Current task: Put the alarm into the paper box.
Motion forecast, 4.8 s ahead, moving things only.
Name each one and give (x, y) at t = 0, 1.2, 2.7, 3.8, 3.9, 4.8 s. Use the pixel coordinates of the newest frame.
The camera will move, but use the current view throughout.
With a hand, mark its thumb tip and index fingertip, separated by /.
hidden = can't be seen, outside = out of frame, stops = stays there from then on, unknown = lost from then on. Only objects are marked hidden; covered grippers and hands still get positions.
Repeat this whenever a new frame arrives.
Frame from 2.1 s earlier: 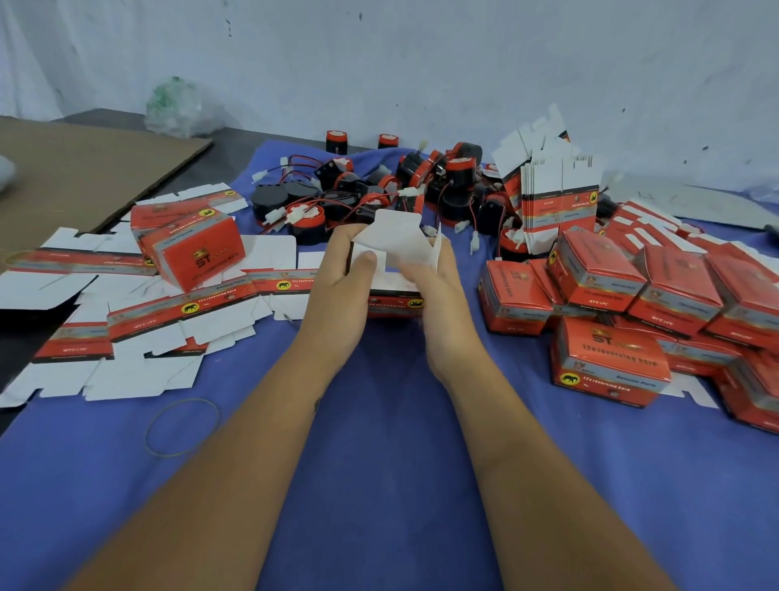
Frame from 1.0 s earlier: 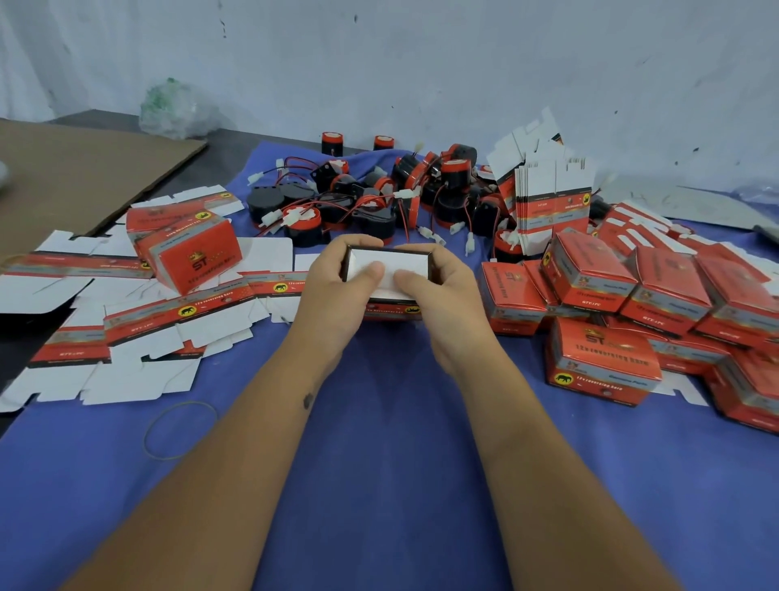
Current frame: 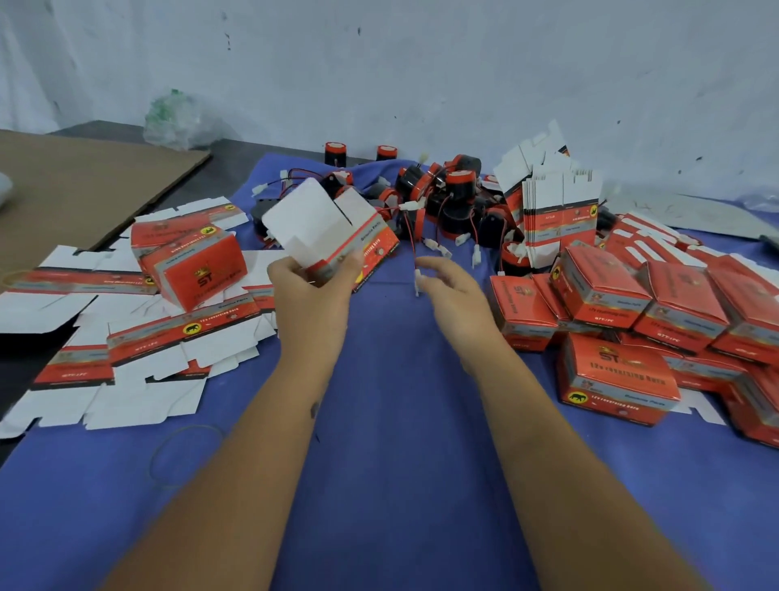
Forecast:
red paper box: (341, 238) (349, 235) (377, 255) (392, 279) (392, 277) (384, 292)
black and red wired alarm: (411, 222) (400, 286) (404, 306) (397, 283) (391, 285) (367, 293)
left hand: (356, 250)/(316, 254) (347, 238)/(333, 241) (366, 256)/(352, 257) (399, 317)/(383, 262) (398, 315)/(385, 260) (377, 286)/(370, 247)
right hand: (422, 272)/(412, 256) (391, 370)/(434, 392) (384, 306)/(400, 284) (397, 299)/(407, 253) (394, 298)/(400, 261) (398, 281)/(394, 284)

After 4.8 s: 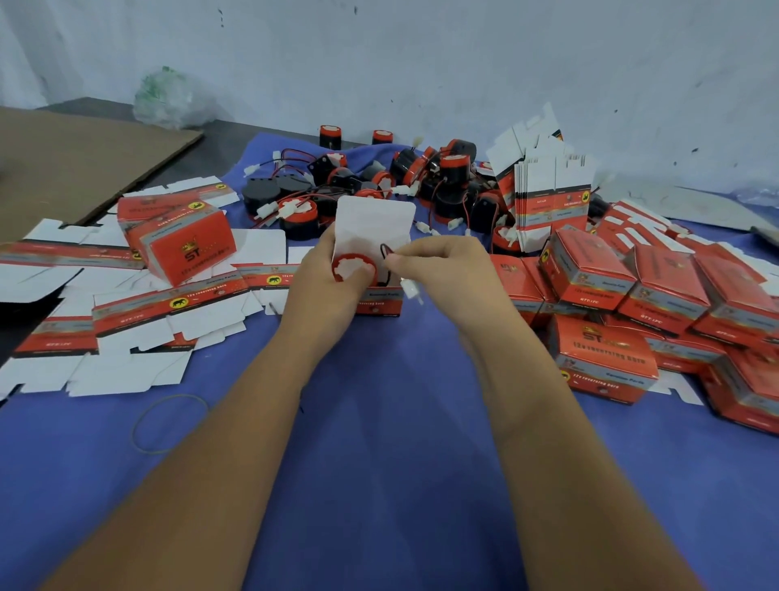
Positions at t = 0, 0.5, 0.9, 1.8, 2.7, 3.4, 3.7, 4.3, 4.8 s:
red paper box: (372, 271) (379, 269) (375, 268) (374, 277) (390, 279) (387, 283) (389, 284) (396, 281) (394, 277)
left hand: (366, 263)/(359, 224) (375, 270)/(376, 236) (383, 253)/(367, 235) (353, 252)/(383, 248) (374, 290)/(380, 246) (366, 275)/(375, 258) (358, 282)/(376, 264) (370, 284)/(380, 271) (370, 281)/(379, 271)
right hand: (386, 257)/(382, 260) (394, 262)/(394, 264) (396, 278)/(394, 284) (391, 269)/(411, 241) (403, 292)/(403, 252) (409, 274)/(406, 265) (411, 284)/(412, 281) (421, 280)/(420, 276) (414, 281)/(409, 277)

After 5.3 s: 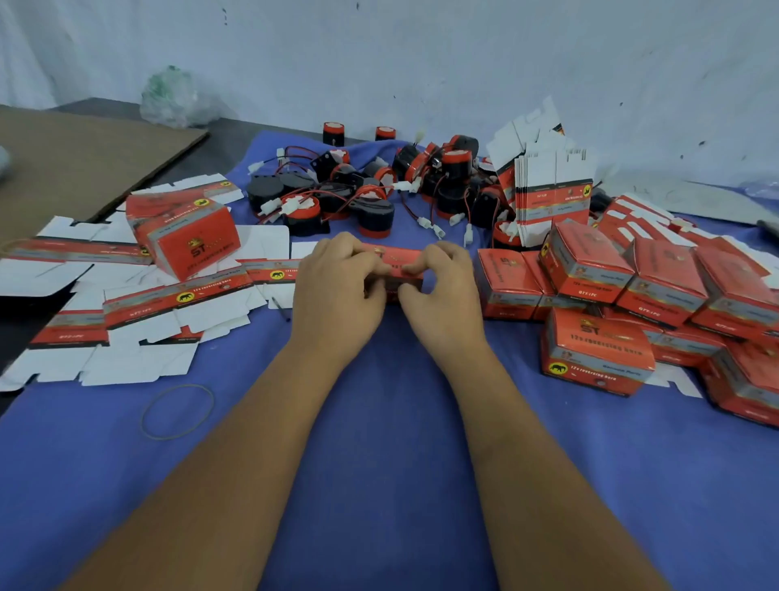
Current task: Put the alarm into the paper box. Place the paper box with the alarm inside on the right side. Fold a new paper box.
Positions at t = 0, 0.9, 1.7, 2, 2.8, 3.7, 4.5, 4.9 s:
red paper box: (393, 268) (259, 240) (218, 242) stops
red paper box: (268, 269) (268, 269) (330, 275) (362, 276) (379, 263) (397, 246) (399, 252) (398, 257)
left hand: (371, 279)/(378, 267) (264, 248)/(249, 218) (299, 250)/(304, 234) (347, 263)/(365, 254) (352, 238)/(368, 203) (381, 227)/(389, 213) (379, 235)/(396, 200) (374, 243)/(387, 205)
right hand: (407, 289)/(410, 282) (355, 302)/(345, 271) (370, 316)/(368, 284) (368, 309)/(380, 290) (417, 240)/(403, 243) (412, 237)/(419, 215) (395, 263)/(404, 232) (410, 253)/(398, 227)

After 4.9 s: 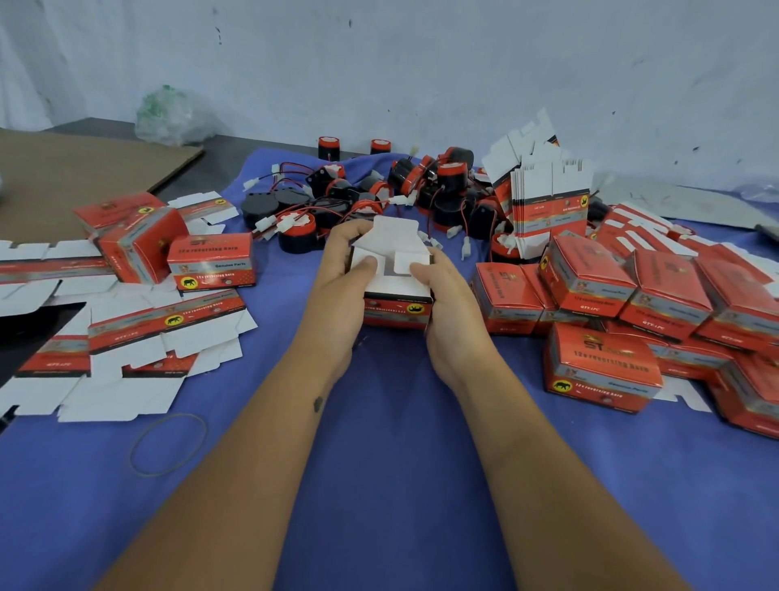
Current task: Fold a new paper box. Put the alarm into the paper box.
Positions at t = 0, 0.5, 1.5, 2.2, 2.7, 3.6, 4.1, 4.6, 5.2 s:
red paper box: (394, 278) (394, 286) (385, 279) (333, 222) (306, 228) (301, 230) (362, 251) (373, 257) (367, 259)
black and red wired alarm: (365, 212) (365, 212) (365, 212) (368, 221) (369, 226) (470, 217) (492, 211) (378, 267) (362, 276)
left hand: (369, 259)/(382, 222) (377, 266)/(384, 227) (375, 272)/(378, 215) (339, 241)/(314, 232) (329, 239)/(284, 241) (329, 246)/(281, 250) (382, 289)/(330, 251) (379, 316)/(357, 261) (366, 299)/(348, 253)
right hand: (407, 269)/(393, 243) (397, 277)/(395, 258) (404, 265)/(393, 250) (407, 262)/(408, 234) (354, 245)/(362, 212) (438, 229)/(496, 198) (464, 229)/(506, 178) (362, 286)/(375, 243) (369, 276)/(366, 274)

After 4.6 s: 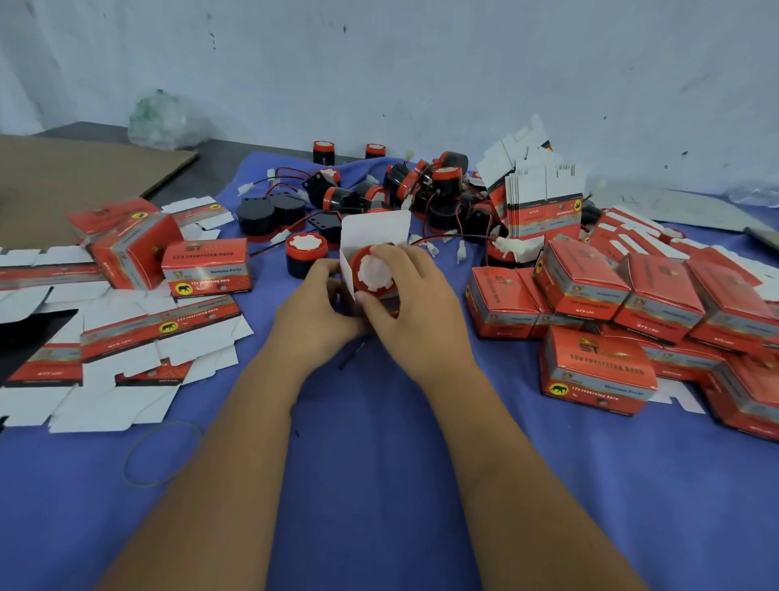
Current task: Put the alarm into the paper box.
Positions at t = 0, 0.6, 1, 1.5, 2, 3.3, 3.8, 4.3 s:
red paper box: (369, 262) (364, 264) (363, 272) (373, 284) (369, 284) (381, 293) (382, 296) (392, 293)
black and red wired alarm: (375, 272) (359, 281) (355, 278) (364, 293) (359, 291) hidden hidden hidden
left hand: (375, 321)/(354, 266) (362, 303)/(344, 258) (364, 268)/(347, 265) (352, 284)/(366, 273) (331, 248)/(369, 246) (369, 296)/(379, 264) (369, 285)/(375, 273) (378, 304)/(380, 285)
right hand: (359, 291)/(371, 248) (365, 281)/(362, 279) (391, 242)/(396, 218) (392, 284)/(388, 259) (386, 284)/(390, 258) (396, 300)/(393, 271) (405, 289)/(399, 285) (410, 296)/(405, 291)

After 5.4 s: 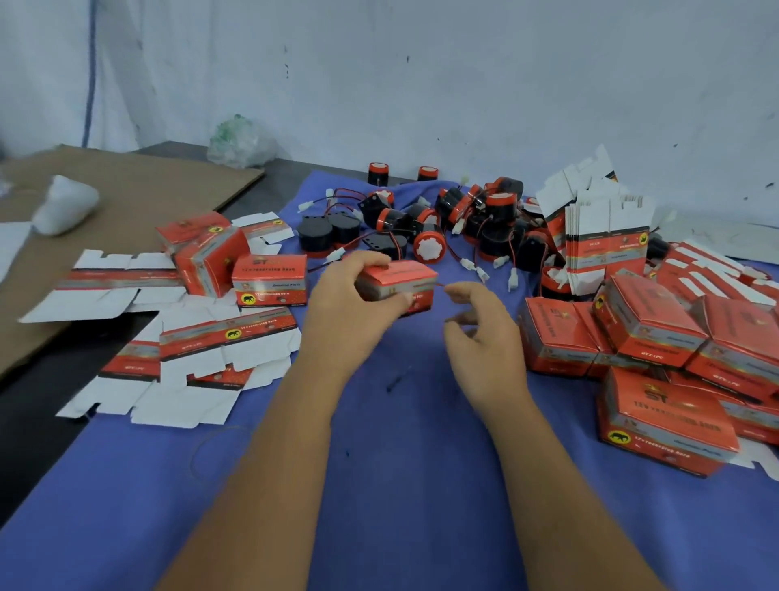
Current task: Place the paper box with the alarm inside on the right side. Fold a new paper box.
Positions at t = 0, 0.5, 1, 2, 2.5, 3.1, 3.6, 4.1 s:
red paper box: (399, 288) (304, 276) (299, 275) (289, 280) stops
red paper box: (228, 334) (262, 327) (326, 350) (422, 320) (435, 307) (382, 353) (412, 304) (455, 309)
left hand: (406, 293)/(391, 259) (310, 282)/(302, 255) (295, 284)/(284, 251) (450, 362)/(429, 293) (461, 326)/(429, 250) (369, 285)/(385, 275) (361, 262)/(383, 242) (427, 316)/(428, 243)
right hand: (450, 321)/(439, 288) (301, 354)/(283, 323) (359, 351)/(358, 342) (473, 323)/(480, 294) (472, 301)/(464, 266) (373, 397)/(382, 325) (466, 312)/(457, 304) (494, 287)/(479, 283)

